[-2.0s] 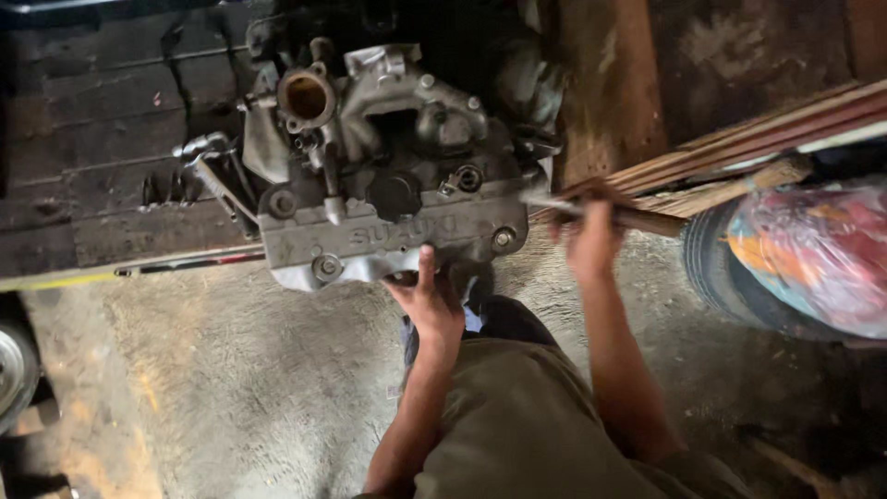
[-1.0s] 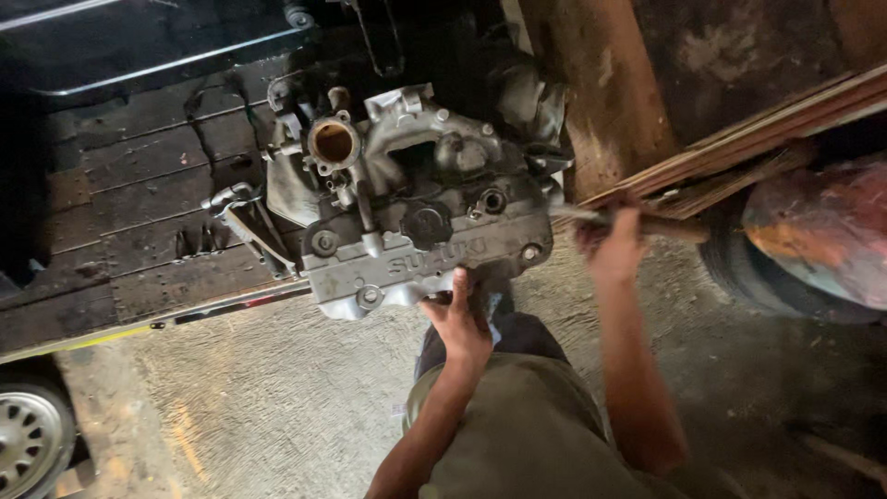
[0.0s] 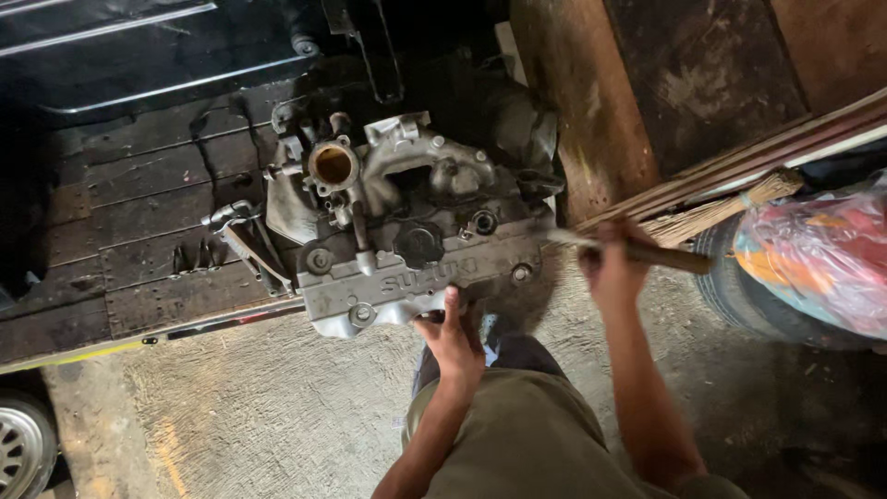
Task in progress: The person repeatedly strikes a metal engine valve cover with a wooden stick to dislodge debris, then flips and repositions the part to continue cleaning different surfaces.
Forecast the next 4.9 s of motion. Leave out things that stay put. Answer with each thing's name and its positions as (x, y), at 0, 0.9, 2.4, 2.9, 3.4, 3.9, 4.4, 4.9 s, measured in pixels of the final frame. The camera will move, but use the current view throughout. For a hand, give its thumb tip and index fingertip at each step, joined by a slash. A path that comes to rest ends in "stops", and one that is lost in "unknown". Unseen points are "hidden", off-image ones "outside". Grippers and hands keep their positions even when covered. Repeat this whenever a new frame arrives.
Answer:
wooden-handled hammer: (624, 249) (582, 251) (576, 217) (550, 229) (556, 221) (580, 221) (629, 228) (624, 243)
left hand: (451, 296)/(430, 295) (474, 300)/(458, 281) (451, 289)/(416, 290) (454, 289)/(409, 290) (452, 286)/(418, 285) (451, 292)/(415, 290) (451, 295)/(420, 287) (451, 292)/(424, 284)
right hand: (603, 223)/(602, 235) (563, 228)/(555, 240) (530, 207)/(535, 225) (512, 218)/(519, 236) (515, 212)/(526, 229) (541, 206)/(544, 224) (603, 209)/(601, 209) (600, 224)/(595, 238)

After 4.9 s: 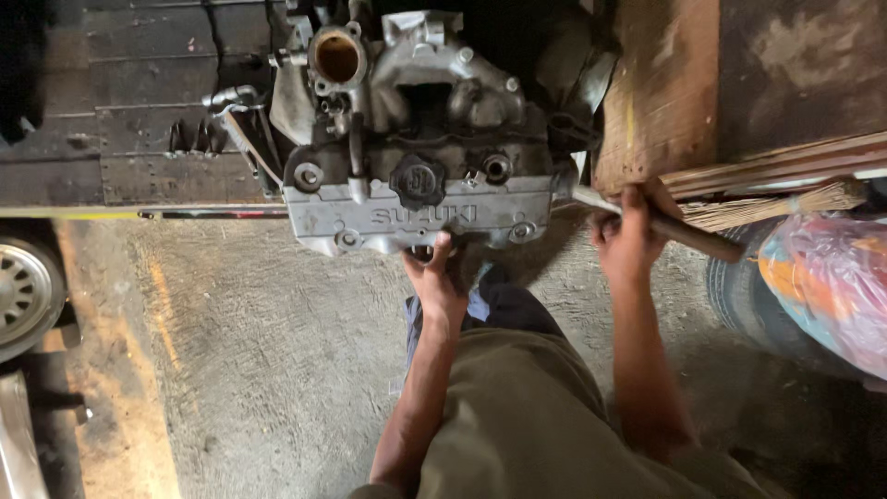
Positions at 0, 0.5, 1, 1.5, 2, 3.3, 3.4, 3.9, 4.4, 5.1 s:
wooden-handled hammer: (649, 218) (656, 229) (604, 227) (627, 246) (629, 236) (626, 168) (621, 149) (580, 142) (588, 87) (586, 86)
Suzuki metal valve cover: (419, 200) (413, 201) (413, 198) (411, 197) (410, 192) (409, 198) (409, 197) (411, 193) (417, 187) (422, 181)
left hand: (447, 238)/(421, 223) (443, 239)/(420, 226) (444, 238)/(421, 221) (441, 233)/(418, 222) (440, 232)/(409, 216) (445, 225)/(408, 214) (449, 225)/(406, 214) (450, 217)/(408, 210) (455, 212)/(414, 204) (461, 204)/(416, 200)
right hand: (627, 192)/(618, 206) (623, 191)/(614, 205) (587, 198)/(579, 208) (601, 222)/(598, 236) (598, 209)/(593, 228) (588, 149)/(582, 156) (585, 126)/(575, 122) (547, 111)/(557, 146) (556, 65)/(564, 103) (555, 71)/(562, 101)

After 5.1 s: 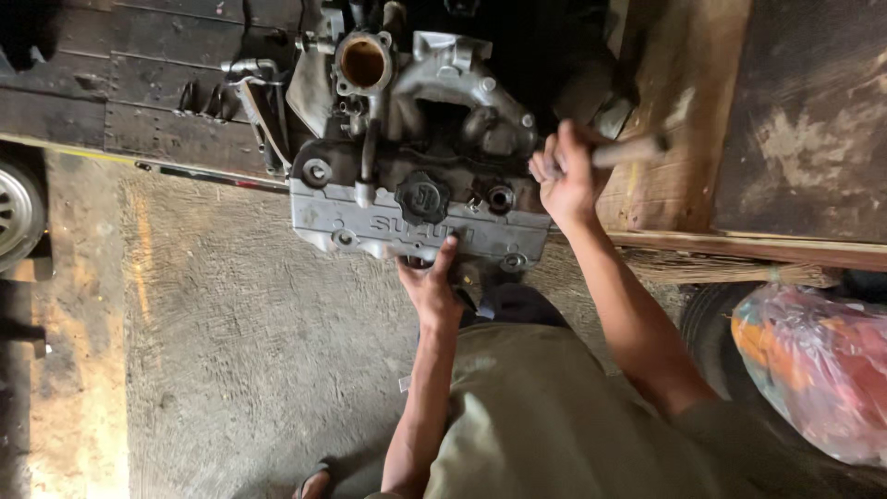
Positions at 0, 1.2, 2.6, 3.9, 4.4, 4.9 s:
wooden-handled hammer: (599, 157) (565, 201) (548, 156) (571, 145) (563, 171) (566, 153)
right hand: (571, 135)/(572, 165) (536, 179)/(541, 203) (506, 147)/(523, 172) (531, 131)/(540, 168) (527, 147)/(531, 175) (530, 127)/(533, 156)

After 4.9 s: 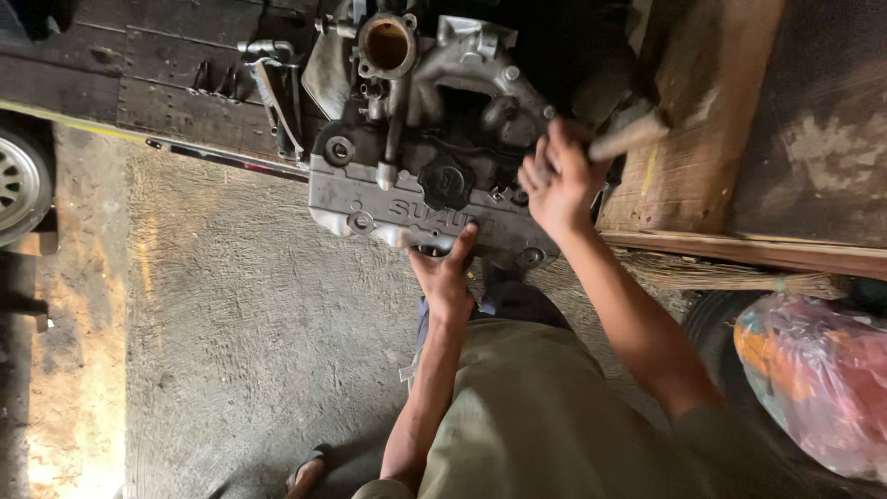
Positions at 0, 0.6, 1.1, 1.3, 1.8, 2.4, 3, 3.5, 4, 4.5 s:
wooden-handled hammer: (593, 152) (587, 165) (587, 131) (572, 148) (606, 150) (586, 156) (570, 159) (574, 172) (620, 144) (680, 192)
left hand: (472, 235)/(412, 222) (472, 235)/(431, 212) (471, 236)/(419, 216) (472, 236)/(422, 215) (471, 238)/(432, 216) (472, 242)/(436, 220) (477, 241)/(432, 222) (477, 238)/(437, 219) (472, 243)/(429, 226) (386, 245)/(414, 211)
right hand: (558, 124)/(558, 155) (545, 145)/(550, 169) (550, 113)/(562, 148) (534, 139)/(547, 161) (573, 127)/(574, 165) (544, 140)/(547, 165) (538, 132)/(544, 161) (546, 141)/(544, 159) (592, 113)/(589, 129) (691, 155)/(665, 195)

